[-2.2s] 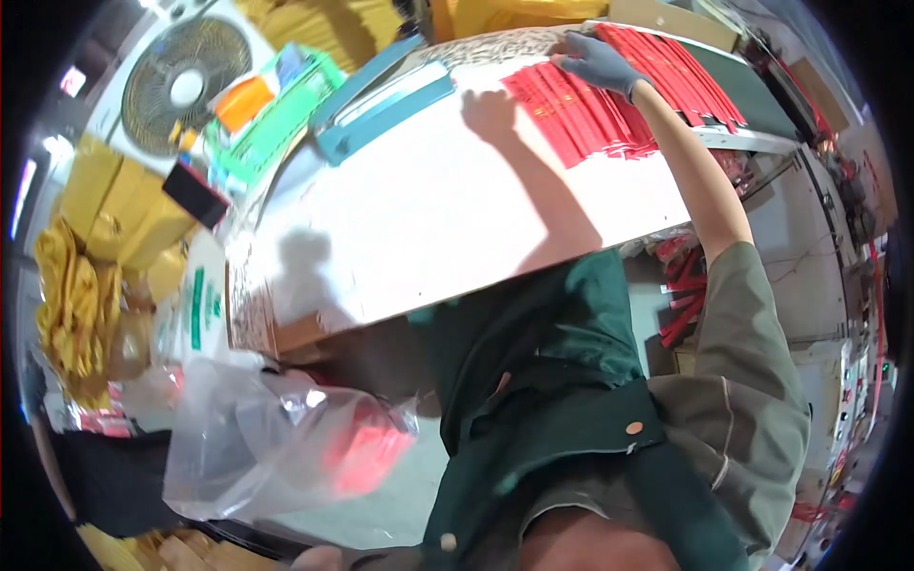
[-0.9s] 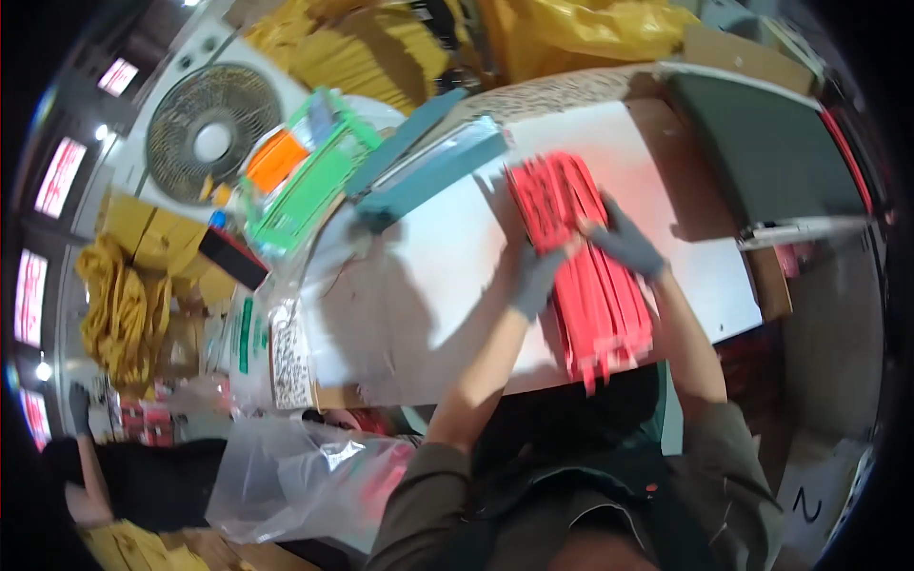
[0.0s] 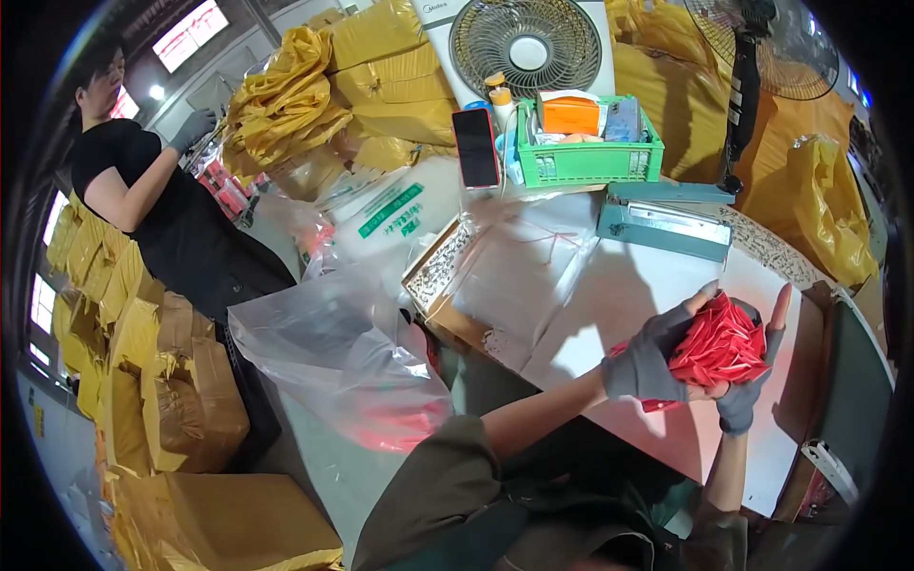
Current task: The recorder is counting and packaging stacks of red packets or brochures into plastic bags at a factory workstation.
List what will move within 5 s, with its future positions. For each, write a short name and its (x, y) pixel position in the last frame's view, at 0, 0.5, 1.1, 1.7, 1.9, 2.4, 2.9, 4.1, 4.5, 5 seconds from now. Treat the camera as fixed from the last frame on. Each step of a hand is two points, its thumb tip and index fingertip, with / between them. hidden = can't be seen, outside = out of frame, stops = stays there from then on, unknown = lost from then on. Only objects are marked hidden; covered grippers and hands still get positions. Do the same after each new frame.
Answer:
bundle of red paper sleeves: (710, 347) (624, 459) (612, 449) (607, 446) (607, 449) (611, 450) (609, 450) (591, 436) (673, 347) (662, 368)
small clear plastic bag: hidden hidden hidden hidden hidden hidden (560, 288) (593, 400) (681, 351) (665, 354)
left hand: (702, 400)/(712, 292) (665, 421)/(673, 399) (444, 287)/(383, 239) (489, 265)/(485, 255) (400, 135)/(385, 122) (498, 289)/(492, 285) (554, 311)/(552, 321) (540, 492)/(544, 486) (624, 316)/(617, 314) (671, 309)/(675, 296)
right hand: (700, 391)/(778, 309) (664, 392)/(653, 378) (638, 382)/(630, 382) (626, 377)/(619, 378) (630, 375)/(621, 376) (638, 377)/(630, 375) (626, 372)/(618, 358) (621, 496)/(622, 460) (761, 382)/(764, 334) (687, 336)/(703, 308)

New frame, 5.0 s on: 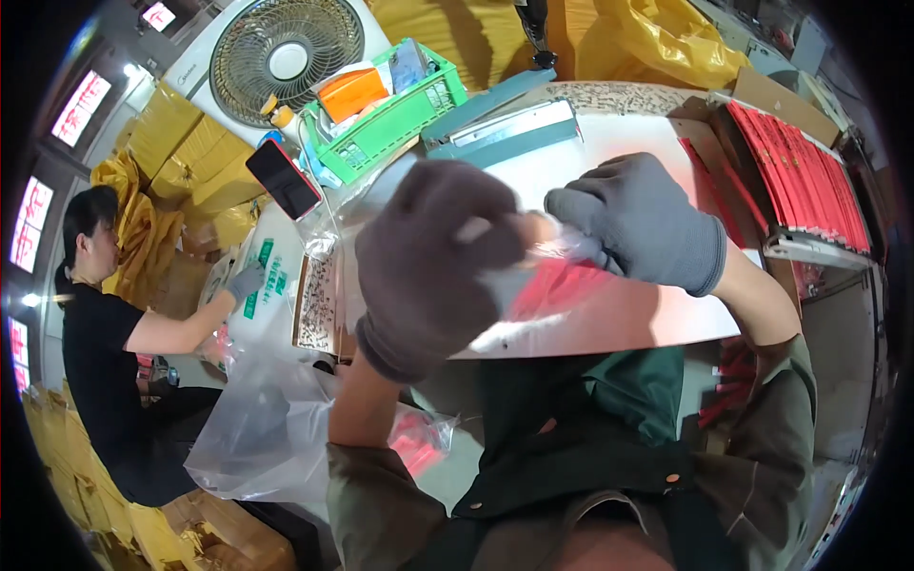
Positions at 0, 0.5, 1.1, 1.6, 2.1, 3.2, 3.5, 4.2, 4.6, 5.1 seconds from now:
bundle of red paper sleeves: (557, 285) (529, 213) (501, 195) (527, 213) (513, 233) (467, 246) stops
bundle of red paper sleeves: (797, 174) (797, 174) (797, 174) (797, 174) (797, 174) (797, 174) (736, 183) (689, 183) (658, 193) (606, 262)
small clear plastic bag: (550, 271) (521, 194) (488, 184) (519, 202) (506, 226) (466, 237) stops
teal heat sealer: (503, 126) (484, 124) stops
left hand: (518, 231)/(510, 218) (515, 182)/(512, 175) (488, 182)/(492, 170) (373, 282)/(333, 262) outside (567, 270)/(546, 247) (580, 258)/(554, 226) (623, 196)/(588, 162) (627, 186)/(591, 146) (608, 241)/(582, 217)
right hand: (561, 242)/(562, 201) (519, 53)/(529, 37) (533, 77)/(544, 74) (550, 156)/(559, 131) (554, 192)/(550, 188) (601, 175)/(601, 169) (739, 137)/(753, 127) (706, 162)/(708, 133) (700, 150)/(715, 137) (623, 242)/(632, 217)

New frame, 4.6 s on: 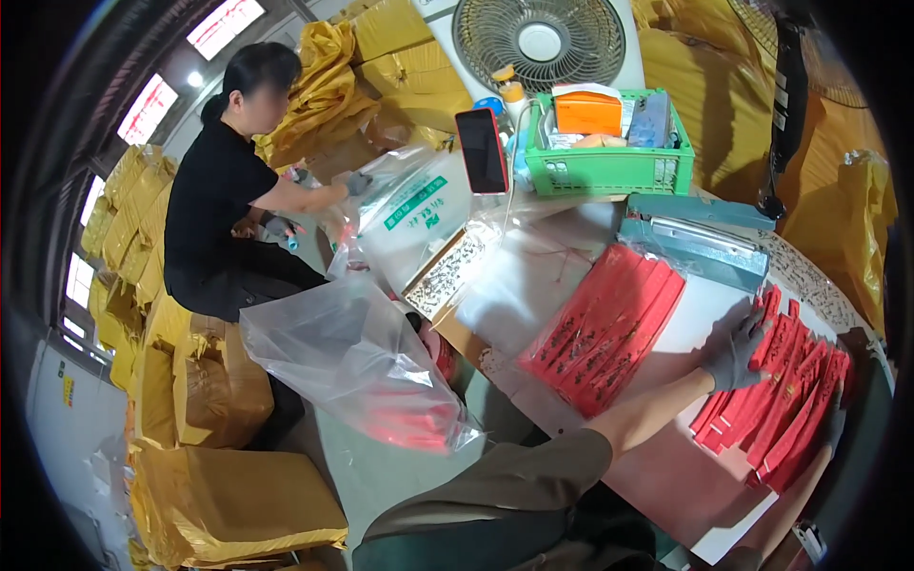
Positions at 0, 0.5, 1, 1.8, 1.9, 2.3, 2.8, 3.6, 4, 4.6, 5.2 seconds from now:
bundle of red paper sleeves: (778, 393) (687, 430) (709, 443) (604, 506) (602, 510) (580, 497) (565, 487) (576, 496) (608, 470) (664, 447) (688, 443)
small clear plastic bag: hidden hidden hidden hidden hidden hidden hidden (587, 342) (649, 413) (672, 433) (679, 413)
left hand: (759, 376)/(760, 316) (705, 419)/(706, 378) (653, 507)/(685, 424) (651, 503)/(686, 452) (654, 496)/(683, 459) (576, 419)/(594, 389) (489, 284)/(481, 282) (600, 400)/(604, 395) (549, 493)/(549, 482) (635, 413)/(633, 402) (660, 428)/(691, 364)
right hand: (834, 383)/(851, 379) (717, 423)/(741, 405) (660, 488)/(729, 453) (680, 493)/(720, 432) (671, 474)/(684, 421) (619, 430)/(614, 433) (601, 419)/(596, 419) (616, 434)/(617, 406) (620, 493)/(619, 478) (745, 494)/(748, 461) (710, 401)/(729, 368)

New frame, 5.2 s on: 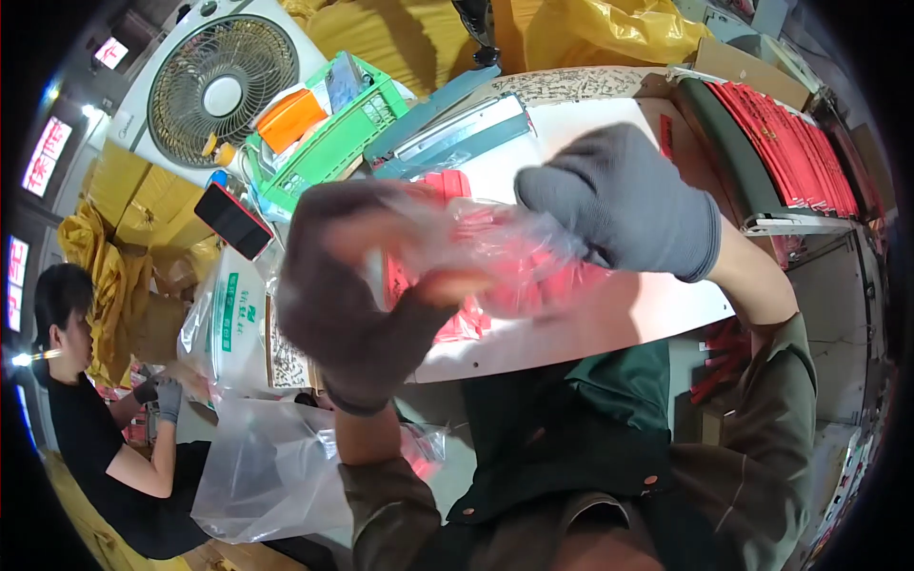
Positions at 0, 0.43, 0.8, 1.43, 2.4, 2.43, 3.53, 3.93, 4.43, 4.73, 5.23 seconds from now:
bundle of red paper sleeves: (436, 293) (436, 293) (436, 293) hidden (433, 348) (415, 347) (319, 508) hidden hidden hidden hidden
bundle of red paper sleeves: (531, 264) (498, 231) (478, 200) (454, 233) (433, 315) (416, 312) (328, 497) hidden hidden hidden hidden
bundle of red paper sleeves: (785, 147) (785, 147) (785, 147) (785, 147) (785, 147) (785, 147) (785, 147) (785, 147) (785, 147) (695, 154) (696, 132)
small clear plastic bag: (436, 293) (436, 293) (436, 293) hidden (433, 348) (415, 347) (319, 508) hidden hidden hidden hidden
small clear plastic bag: (507, 254) (492, 214) (474, 194) (449, 224) (425, 306) (408, 304) (328, 497) hidden hidden hidden hidden
large clear plastic sack: (278, 471) (278, 471) (278, 471) (278, 471) (278, 471) (278, 471) (283, 515) (291, 509) (295, 491) stops
teal heat sealer: (450, 131) (434, 136) (426, 143) (439, 136) stops
left hand: (496, 279)/(452, 207) (472, 183)/(476, 178) (440, 170)/(448, 166) (416, 183)/(406, 179) (254, 433)/(234, 429) (222, 456)/(202, 453) (237, 562)/(209, 546) (241, 564)/(216, 552) (245, 497)/(193, 477) (443, 350)/(421, 293) (584, 180)/(560, 152)
right hand: (533, 222)/(522, 184) (462, 53)/(473, 25) (464, 77)/(474, 74) (492, 141)/(496, 93) (459, 291)/(451, 306) (437, 275)/(427, 291) (327, 486)/(321, 475) (300, 477)/(293, 473) (597, 93)/(601, 67) (748, 113)/(762, 99) (670, 143)/(685, 117)

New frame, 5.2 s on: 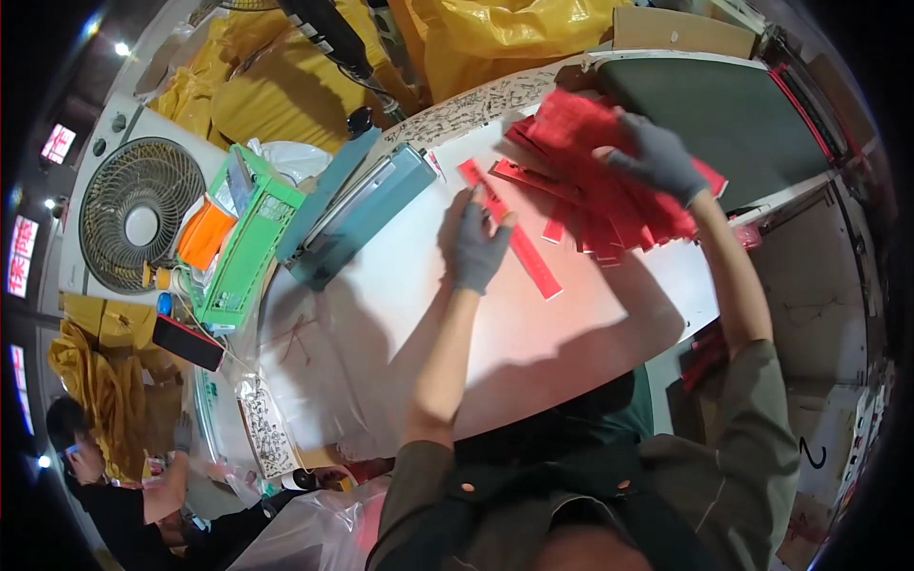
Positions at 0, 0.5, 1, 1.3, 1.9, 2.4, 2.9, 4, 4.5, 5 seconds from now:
bundle of red paper sleeves: (607, 171) (527, 231) (509, 401) (453, 353) (498, 465) (477, 461) (481, 466) (450, 468) (450, 467) (435, 476)
small clear plastic bag: hidden hidden hidden hidden hidden hidden (331, 385) (305, 385) (221, 422) (196, 535)
left hand: (507, 219)/(477, 192) (524, 194)/(486, 178) (520, 438)/(500, 393) (480, 424)/(471, 390) (489, 431)/(477, 380) (304, 412)/(299, 413) (359, 419)/(366, 423) (365, 424)/(367, 423) (186, 457)/(184, 453) outside
right hand: (596, 155)/(613, 113) (534, 179)/(569, 145) (525, 456)/(514, 370) (483, 448)/(470, 314) (457, 433)/(434, 403) (428, 408)/(417, 411) (425, 408)/(415, 410) (405, 415)/(397, 417) (417, 397)/(378, 385) (408, 400)/(370, 387)

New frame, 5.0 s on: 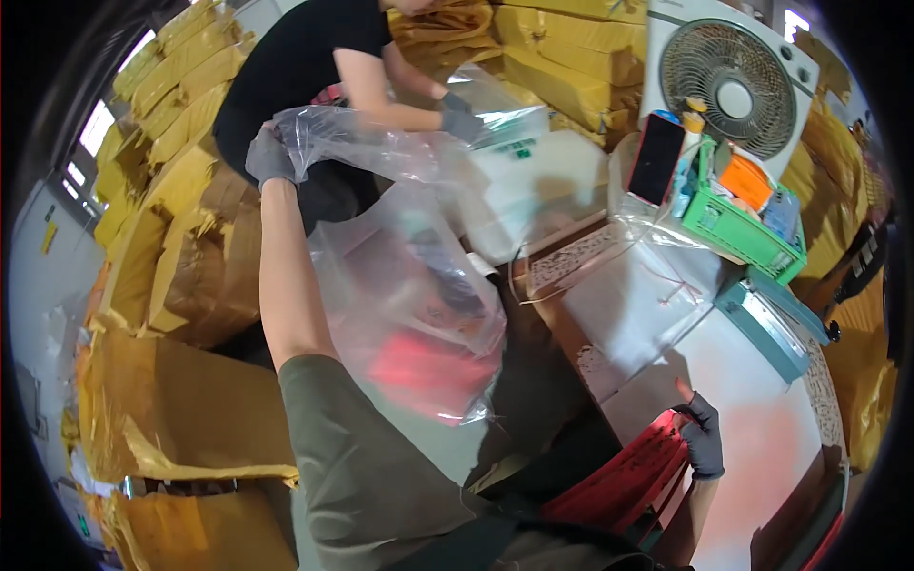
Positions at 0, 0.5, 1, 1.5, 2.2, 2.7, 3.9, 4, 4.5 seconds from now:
bundle of red paper sleeves: (628, 474) (629, 479) (634, 479) (632, 468) (631, 478) (630, 480) (745, 524) (756, 466) (735, 397)
small clear plastic bag: (371, 147) (623, 296) (661, 385) (682, 377) (686, 396) (678, 421) (749, 520) (767, 450) (742, 385)
left hand: (271, 120)/(280, 119) (694, 332)/(692, 329) (638, 471)/(635, 451) (638, 457)/(620, 443) (637, 465)/(620, 455) (620, 483)/(606, 471) (774, 477)/(802, 469) (762, 450)/(799, 416) (747, 373)/(746, 369)
right hand: (679, 428)/(676, 387) (676, 436)/(670, 400) (673, 428)/(713, 381) (693, 442)/(690, 410) (673, 461)/(689, 424) (663, 487)/(664, 460) (757, 492)/(781, 471) (780, 452)/(791, 441) (827, 298)/(845, 293)

